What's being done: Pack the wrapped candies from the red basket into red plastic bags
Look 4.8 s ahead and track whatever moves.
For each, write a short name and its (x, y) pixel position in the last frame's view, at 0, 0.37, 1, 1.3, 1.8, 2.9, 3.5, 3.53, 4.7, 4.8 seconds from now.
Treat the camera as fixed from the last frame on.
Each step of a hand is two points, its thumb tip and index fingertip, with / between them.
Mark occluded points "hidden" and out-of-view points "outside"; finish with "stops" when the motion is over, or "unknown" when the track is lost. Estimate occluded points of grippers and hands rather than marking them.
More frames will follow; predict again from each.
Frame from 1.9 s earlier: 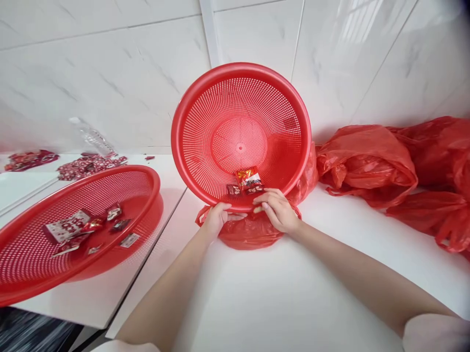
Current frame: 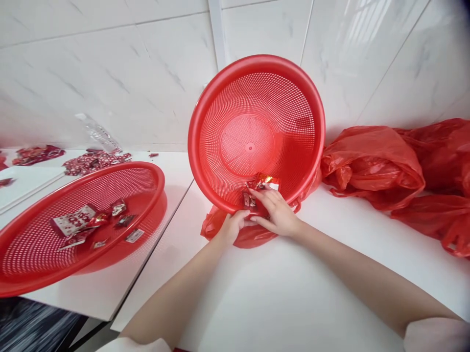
large red plastic basket: (256, 137) (252, 138) (225, 126) (244, 137) (280, 143) (273, 146) (271, 145) (271, 145) (244, 136) (236, 132)
gold, red and white candy packet: (268, 184) (268, 184) (268, 184) (268, 184) (271, 188) (279, 171) (283, 169) (285, 167) (274, 182) (273, 183)
small dark red wrapped candy: (250, 200) (246, 197) (250, 214) (243, 226) stops
left hand: (251, 210)/(254, 197) (247, 206)/(252, 197) (229, 198)/(238, 193) (237, 204)/(246, 207) (245, 210)/(252, 214) (242, 209)/(250, 213) (242, 209)/(249, 213) (242, 209)/(249, 213) (234, 203)/(242, 202) (232, 201)/(240, 202)
right hand: (252, 219)/(249, 191) (251, 221)/(249, 202) (257, 212)/(249, 202) (258, 201)/(262, 181) (265, 186)/(266, 182) (283, 171)/(281, 171) (279, 173)/(281, 170) (278, 173)/(280, 171) (275, 173)/(269, 184) (275, 174)/(270, 185)

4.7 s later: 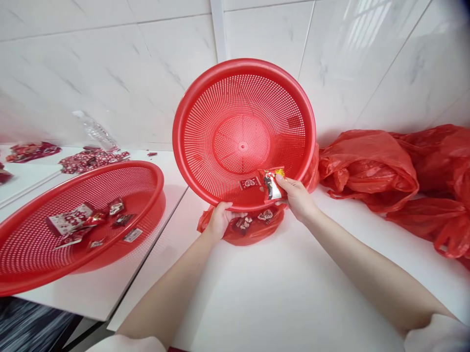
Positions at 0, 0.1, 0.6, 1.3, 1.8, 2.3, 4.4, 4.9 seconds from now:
large red plastic basket: (244, 137) (237, 133) (176, 113) (283, 131) (238, 129) (236, 117) hidden (20, 247)
red perforated plastic basket: (83, 224) (83, 224) (83, 224) (83, 224) (83, 224) (83, 224) hidden (193, 157)
gold, red and white candy packet: (273, 184) (273, 184) (248, 206) hidden hidden (245, 207) stops
dark red candy packet with white emblem: (249, 183) (249, 183) (249, 183) (262, 194) (258, 209) (249, 225) stops
left hand: (233, 204)/(241, 203) (232, 202)/(239, 203) (216, 196)/(220, 201) (246, 212)/(249, 218) (232, 201)/(237, 206) (219, 190)/(229, 193) unknown
right hand: (275, 174)/(268, 185) (274, 176)/(269, 187) (258, 212)/(258, 195) (257, 210)/(254, 191) (259, 206)/(255, 204) (273, 179)/(268, 181) unknown

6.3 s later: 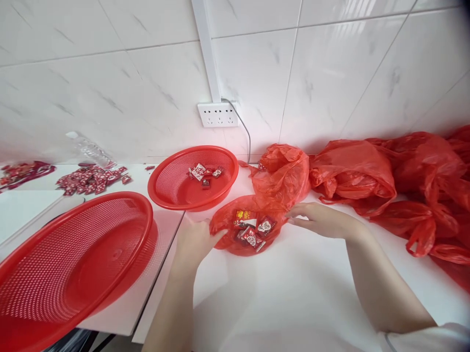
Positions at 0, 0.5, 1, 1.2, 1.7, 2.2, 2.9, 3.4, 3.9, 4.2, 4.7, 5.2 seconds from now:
red plastic bag: (248, 225) (247, 220) (272, 216) (277, 211) (278, 210) (278, 211) (277, 218) (256, 207) (254, 235) (261, 236) (255, 241) (257, 227)
left hand: (223, 226)/(212, 232) (198, 205)/(199, 210) (202, 183)/(200, 160) (218, 190)/(211, 169) (228, 189)/(221, 172) (232, 190)/(230, 176) (248, 199)/(249, 191) (210, 184)/(215, 169) (281, 234)/(282, 224) (269, 210)/(274, 233) (253, 195)/(268, 193) (251, 194)/(272, 199)
right hand: (290, 220)/(283, 222) (321, 188)/(311, 179) (339, 188)/(349, 155) (337, 188)/(345, 157) (335, 189)/(334, 169) (328, 190)/(325, 174) (306, 204)/(312, 166) (292, 186)/(281, 185) (275, 227)/(258, 220) (279, 214)/(263, 206) (293, 209)/(289, 209) (277, 221)/(273, 210)

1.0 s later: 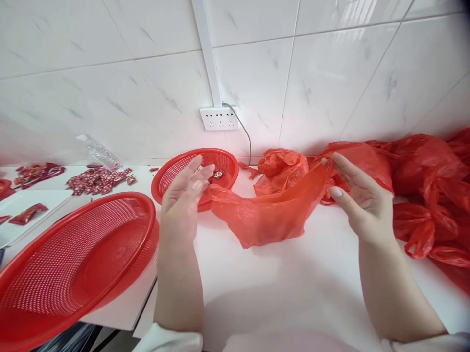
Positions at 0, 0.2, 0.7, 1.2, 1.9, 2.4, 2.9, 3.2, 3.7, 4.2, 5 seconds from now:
red plastic bag: (266, 214) (271, 210) (273, 210) (273, 210) (274, 218) (252, 206) (250, 232) (256, 234) (251, 239) (253, 226) (258, 235)
left hand: (201, 183)/(200, 161) (217, 190)/(211, 170) (227, 189)/(220, 173) (231, 191)/(229, 177) (247, 199)/(247, 192) (209, 184)/(214, 170) (276, 233)/(278, 223) (266, 210)/(271, 232) (251, 195)/(266, 194) (248, 194)/(269, 199) (253, 222)/(263, 201)
right hand: (331, 188)/(340, 157) (329, 189)/(337, 159) (327, 189)/(326, 170) (322, 190)/(319, 175) (302, 204)/(309, 168) (287, 186)/(277, 186) (270, 225)/(253, 218) (275, 213)/(259, 205) (289, 209)/(285, 209) (273, 220)/(269, 210) (266, 221)/(255, 207)

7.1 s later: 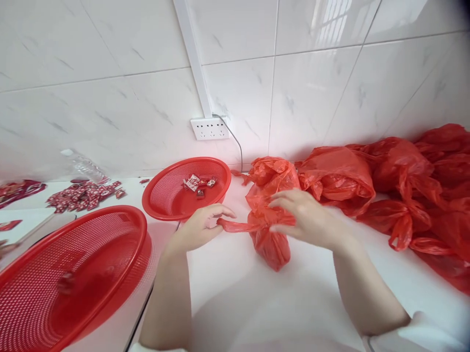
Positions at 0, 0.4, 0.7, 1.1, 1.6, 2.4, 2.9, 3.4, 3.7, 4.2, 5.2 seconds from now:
red plastic bag: (269, 237) (271, 245) (358, 267) outside (460, 200) (428, 192) stops
red plastic bag: hidden hidden hidden hidden hidden (264, 172) (222, 191) (192, 187) (214, 195) (232, 188) (244, 231)
crumpled bundle of red plastic bags: (273, 180) (273, 180) (273, 180) (273, 180) (273, 180) (271, 200) (267, 243) (269, 181) stops
left hand: (223, 224)/(235, 220) (227, 214)/(230, 213) (235, 213)/(235, 213) (243, 214)/(242, 215) (245, 217)/(247, 220) (235, 212)/(237, 209) (213, 189)/(215, 184) (178, 187)/(180, 179) (201, 187)/(204, 185) (244, 211)/(241, 202) (248, 224)/(236, 219)
right hand: (272, 228)/(267, 208) (288, 247)/(265, 246) (369, 249)/(337, 239) outside (438, 202)/outside (287, 162)/(284, 163) (252, 211)/(246, 204) (261, 193)/(255, 192) (245, 209)/(247, 176) (268, 181)/(252, 193) (255, 222)/(259, 226)

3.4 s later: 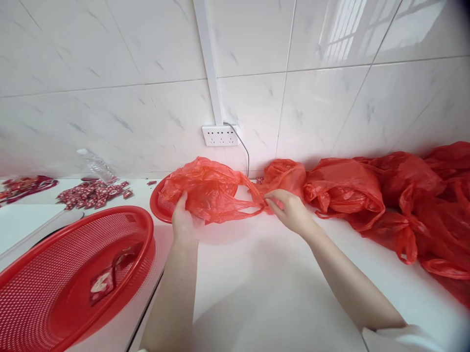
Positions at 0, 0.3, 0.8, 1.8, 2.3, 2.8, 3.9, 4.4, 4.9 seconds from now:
red perforated plastic basket: (189, 196) (189, 196) (189, 196) (189, 196) (189, 196) (189, 196) (189, 196) (196, 195) (210, 177)
red plastic bag: (206, 191) (228, 200) (247, 194) (263, 241) (279, 304) (263, 258) (252, 258) (253, 254) (253, 254)
left hand: (189, 190)/(192, 183) (212, 192)/(214, 190) (254, 217)/(250, 209) (258, 231)/(246, 226) (256, 228)/(263, 232) (252, 259)/(243, 250) (245, 273)/(246, 237) (201, 214)/(211, 215) (220, 230)/(222, 225)
right hand: (270, 201)/(263, 199) (255, 216)/(257, 183) (279, 189)/(262, 200) (265, 230)/(269, 234) unknown

